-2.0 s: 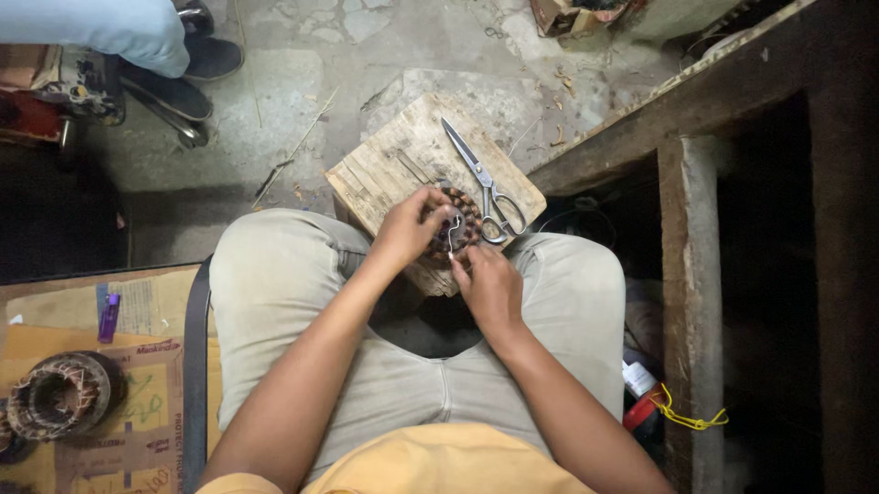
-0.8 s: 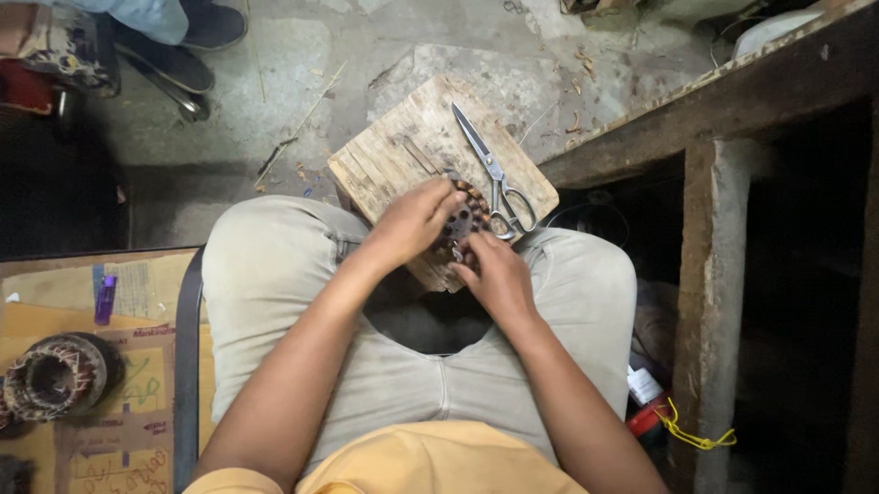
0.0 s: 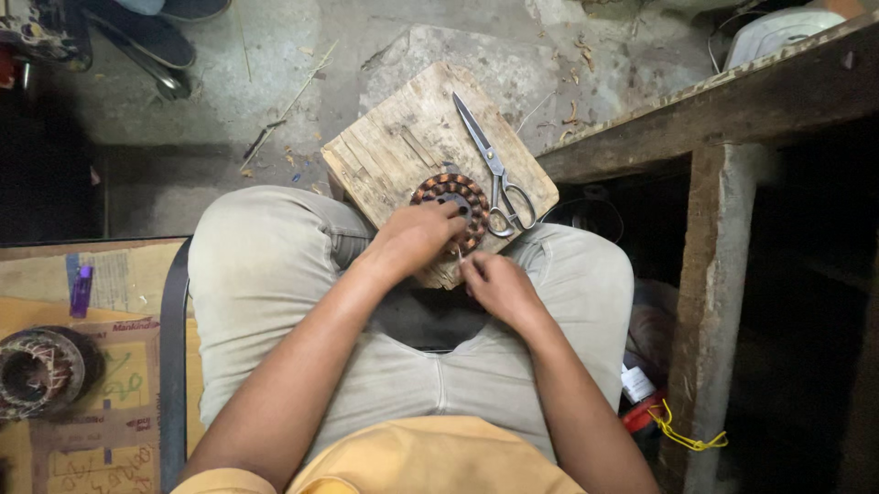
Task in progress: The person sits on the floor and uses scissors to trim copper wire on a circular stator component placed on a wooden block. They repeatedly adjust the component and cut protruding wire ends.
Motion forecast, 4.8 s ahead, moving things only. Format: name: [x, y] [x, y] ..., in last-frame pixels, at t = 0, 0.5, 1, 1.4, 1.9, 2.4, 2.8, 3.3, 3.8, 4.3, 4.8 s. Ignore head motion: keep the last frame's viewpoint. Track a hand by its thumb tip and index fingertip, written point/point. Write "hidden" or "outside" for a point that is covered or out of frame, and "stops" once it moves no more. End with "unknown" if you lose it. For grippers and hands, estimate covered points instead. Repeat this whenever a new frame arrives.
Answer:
large metal scissors: [496, 166] [496, 166] [502, 174] [489, 222] [441, 269] [431, 264] [431, 260] [419, 266] [523, 207] [508, 167] [509, 166]
thin white wire piece: [459, 252] [452, 238] [445, 221] [439, 220] [439, 221] [443, 226] [444, 228] [437, 221] [447, 232] hidden hidden
left hand: [446, 238]/[457, 231] [469, 229]/[471, 230] [433, 187]/[432, 178] [426, 185]/[424, 178] [425, 187]/[414, 172] [422, 188]/[406, 170] [416, 186]/[403, 171] [395, 143]/[384, 136] [449, 207]/[455, 185] [443, 236]/[460, 235] [446, 234]/[453, 235]
right hand: [467, 266]/[470, 278] [510, 210]/[508, 198] [503, 229]/[519, 203] [525, 247]/[492, 269] [487, 279]/[447, 321] [467, 274]/[436, 311] [468, 273]/[437, 310] [452, 282]/[431, 318] [513, 248]/[532, 246] [511, 218]/[529, 192] [499, 210]/[508, 192]

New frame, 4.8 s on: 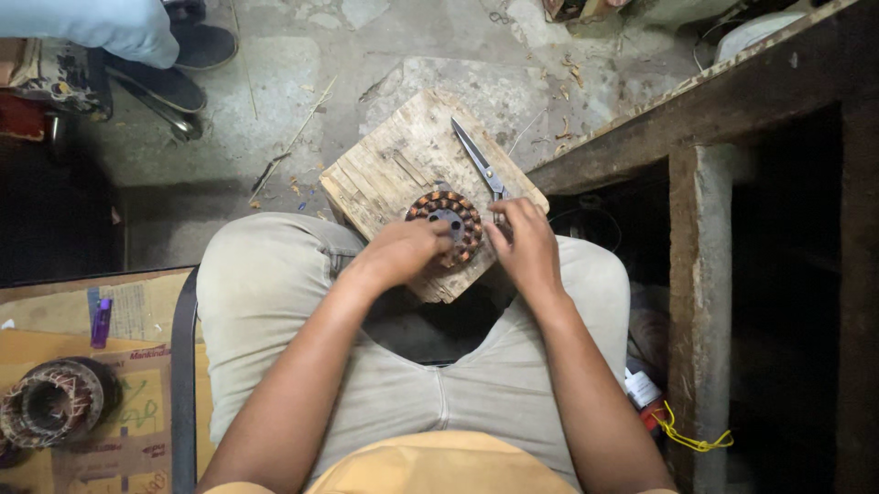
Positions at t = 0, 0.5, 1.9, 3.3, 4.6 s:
left hand: [437, 251]/[444, 252] [446, 263]/[450, 261] [447, 262]/[458, 259] [431, 188]/[424, 184] [439, 252]/[446, 245]
right hand: [487, 225]/[493, 208] [476, 234]/[479, 223] [473, 237]/[476, 225] [449, 272]/[459, 266] [450, 270]/[462, 268]

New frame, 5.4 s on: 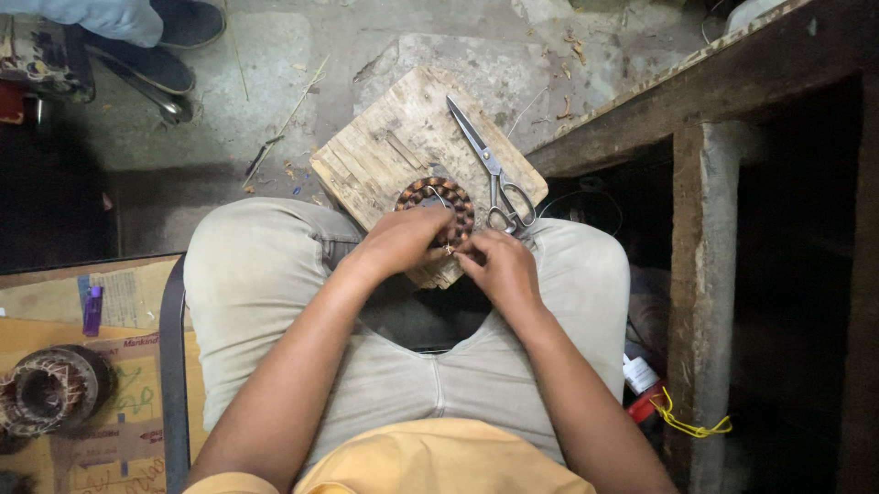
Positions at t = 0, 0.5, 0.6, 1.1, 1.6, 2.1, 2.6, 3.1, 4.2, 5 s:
large metal scissors: [492, 165] [492, 165] [492, 165] [492, 165] [492, 165] [492, 165] [492, 165] [492, 165] [498, 178] [473, 334]
thin white wire piece: [442, 202] [444, 202] [441, 201] [441, 202] [459, 250] [439, 230] [437, 216] [433, 222] hidden hidden
left hand: [443, 253]/[444, 233] [446, 254]/[444, 230] [446, 254]/[444, 230] [441, 252]/[443, 226] [449, 256]/[458, 239] [434, 175]/[429, 211] [417, 160]/[406, 176] [428, 181]/[417, 199] [440, 241]/[448, 240] [433, 235]/[443, 227]
right hand: [460, 258]/[466, 251] [454, 253]/[463, 247] [459, 243]/[468, 240] [452, 256]/[462, 255] [476, 226]/[483, 222] [460, 261]/[468, 254] [451, 256]/[461, 253] [452, 256]/[455, 245] [499, 222]/[510, 202] [516, 353]/[480, 391]

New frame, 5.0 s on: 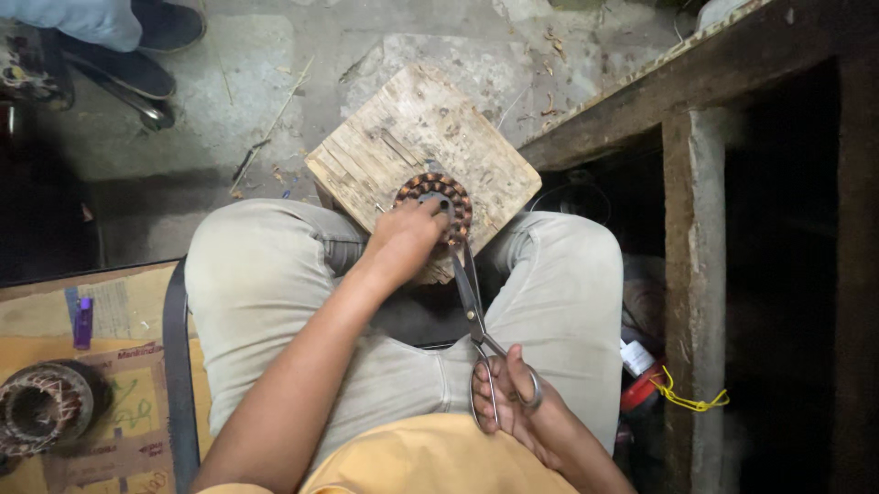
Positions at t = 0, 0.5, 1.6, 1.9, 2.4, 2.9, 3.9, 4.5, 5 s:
large metal scissors: [475, 327] [466, 323] [465, 317] [462, 318] [463, 318] [459, 316] [487, 248] [487, 166] [531, 204]
left hand: [430, 232]/[439, 224] [427, 232]/[441, 223] [431, 232]/[435, 230] [428, 233]/[433, 230] [426, 232]/[431, 231] [422, 237]/[427, 235] [401, 187]/[395, 178] [288, 169]/[247, 124] [347, 259]/[344, 173]
right hand: [517, 344]/[484, 383] [497, 341]/[476, 376] [489, 334]/[479, 371] [493, 334]/[475, 370] [499, 332]/[476, 373] [468, 342]/[465, 378] [477, 287]/[493, 306] [493, 221]/[503, 191] [583, 371]/[571, 348]

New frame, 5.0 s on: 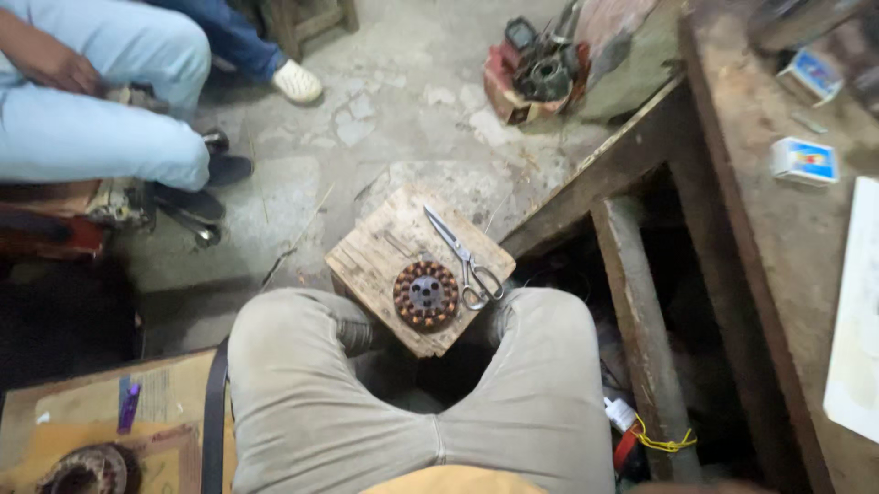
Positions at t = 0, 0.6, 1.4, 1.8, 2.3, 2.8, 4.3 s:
large metal scissors: [463, 257] [463, 257] [464, 233] stops
round copper-wound stator: [426, 295] [426, 295] [430, 271] [421, 246] [427, 247] [425, 254] [422, 259]
left hand: [337, 298]/[336, 242] [372, 208]/[354, 168] [450, 306]/[439, 241] [411, 238]/[419, 220] [397, 220]/[425, 227] [406, 237]/[395, 235] [403, 259]/[396, 240]
right hand: [517, 382]/[508, 364] [560, 389]/[550, 388] [474, 229]/[472, 234] [454, 237]/[455, 224] [449, 245]/[442, 249] [443, 254]/[445, 246] [429, 288]/[432, 282]

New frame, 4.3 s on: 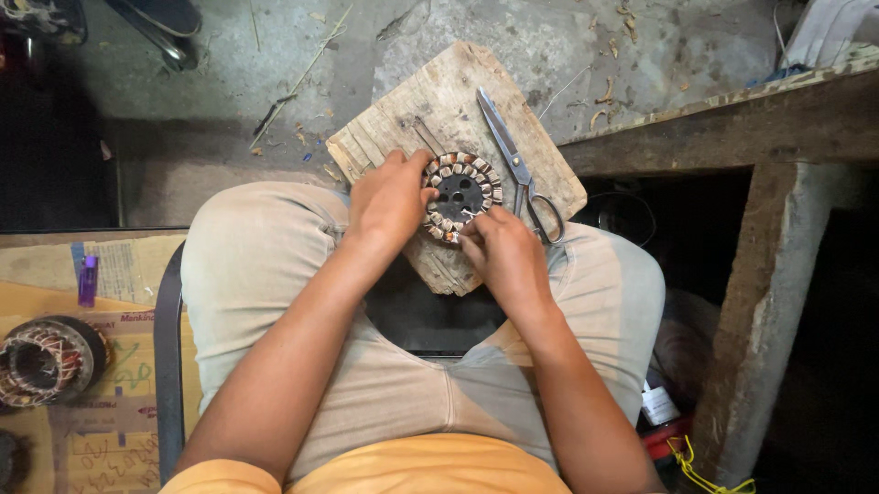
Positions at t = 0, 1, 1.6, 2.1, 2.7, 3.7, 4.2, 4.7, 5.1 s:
left hand: [433, 192]/[425, 161] [449, 223]/[448, 212] [445, 209]/[448, 202] [440, 207]/[447, 194] [461, 213]/[464, 199] [443, 205]/[446, 195] [445, 206]/[450, 194] [446, 206]/[454, 201] [452, 226]/[455, 218]
right hand: [462, 243]/[469, 236] [467, 230]/[476, 222] [467, 244]/[475, 234] [468, 230]/[473, 220] [471, 232]/[478, 220] [458, 228]/[470, 223] [456, 232]/[468, 228] [484, 226]/[492, 221] [492, 230]/[493, 236]

